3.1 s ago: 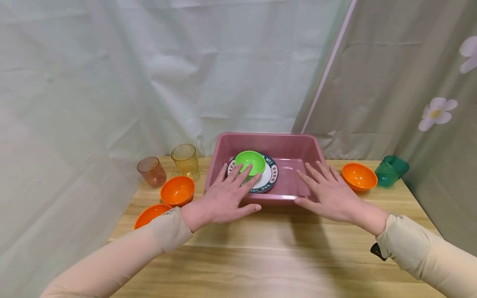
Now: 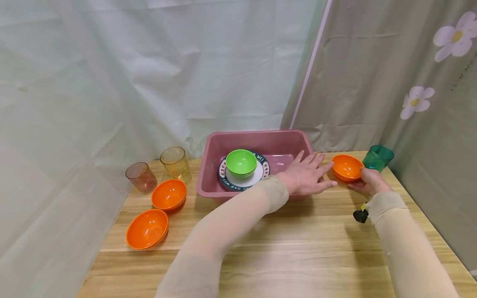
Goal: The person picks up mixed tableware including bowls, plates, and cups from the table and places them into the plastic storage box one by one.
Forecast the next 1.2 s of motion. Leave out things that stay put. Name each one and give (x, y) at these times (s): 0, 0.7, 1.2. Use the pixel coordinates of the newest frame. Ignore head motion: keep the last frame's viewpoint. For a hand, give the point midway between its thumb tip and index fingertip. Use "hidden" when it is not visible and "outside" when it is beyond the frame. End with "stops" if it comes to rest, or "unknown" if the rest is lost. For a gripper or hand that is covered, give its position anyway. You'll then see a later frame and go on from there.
left hand: (328, 173) (323, 171) (304, 166)
right hand: (356, 171) (356, 168) (355, 159)

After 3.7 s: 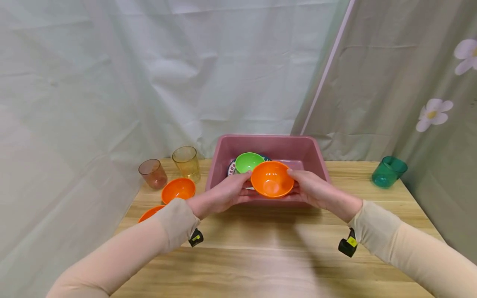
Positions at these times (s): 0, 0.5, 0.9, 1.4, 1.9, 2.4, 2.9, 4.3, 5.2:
orange plastic bowl: (272, 180) (271, 182) (270, 182) (260, 171) (248, 160) (245, 156) (251, 154) (251, 163) (251, 163)
left hand: (248, 175) (250, 176) (250, 176) (239, 167) (228, 156) (226, 152) (231, 151) (229, 161) (234, 141)
right hand: (275, 173) (272, 174) (272, 175) (275, 174) (272, 180) (266, 198) (265, 202) unknown

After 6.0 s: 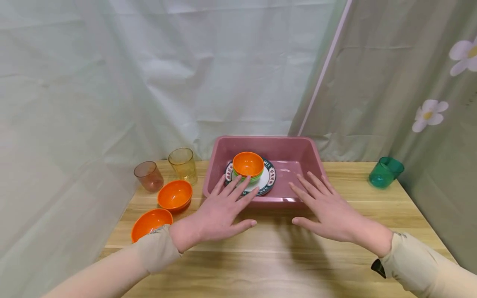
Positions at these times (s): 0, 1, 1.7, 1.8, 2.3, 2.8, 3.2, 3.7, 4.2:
orange plastic bowl: (151, 224) (151, 224) (151, 224) (151, 224) (151, 224) (155, 228) (152, 232) (146, 215) (153, 197)
left hand: (249, 204) (183, 199) (126, 214) (121, 216) (120, 230) (126, 230) (125, 230) (122, 215) (130, 192)

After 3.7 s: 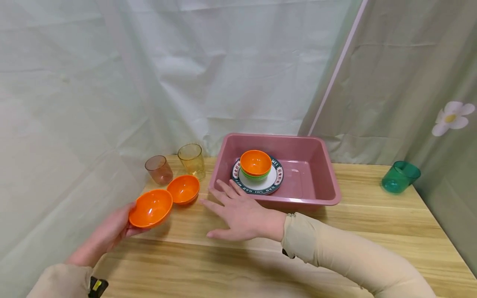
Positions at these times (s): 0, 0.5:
orange plastic bowl: (151, 209) (157, 192)
left hand: (132, 206) (140, 186)
right hand: (194, 217) (207, 205)

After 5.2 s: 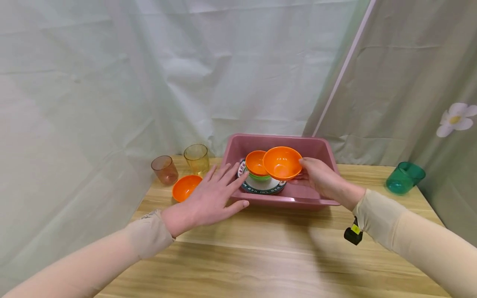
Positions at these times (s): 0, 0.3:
right hand: (288, 162) (281, 155)

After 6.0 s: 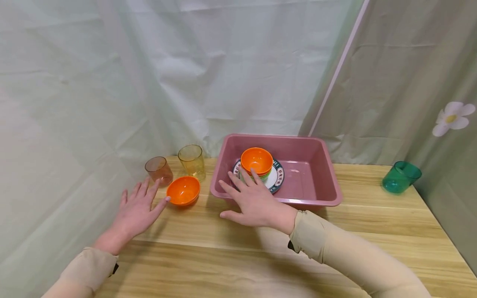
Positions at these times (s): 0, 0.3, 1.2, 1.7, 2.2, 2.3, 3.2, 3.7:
orange plastic bowl: (183, 191) (183, 191) (183, 191) (183, 192) (183, 197) (181, 196) (174, 189) (195, 183)
left hand: (156, 189) (155, 189) (160, 194) (161, 195) (161, 195) (160, 194) (156, 183) (178, 176)

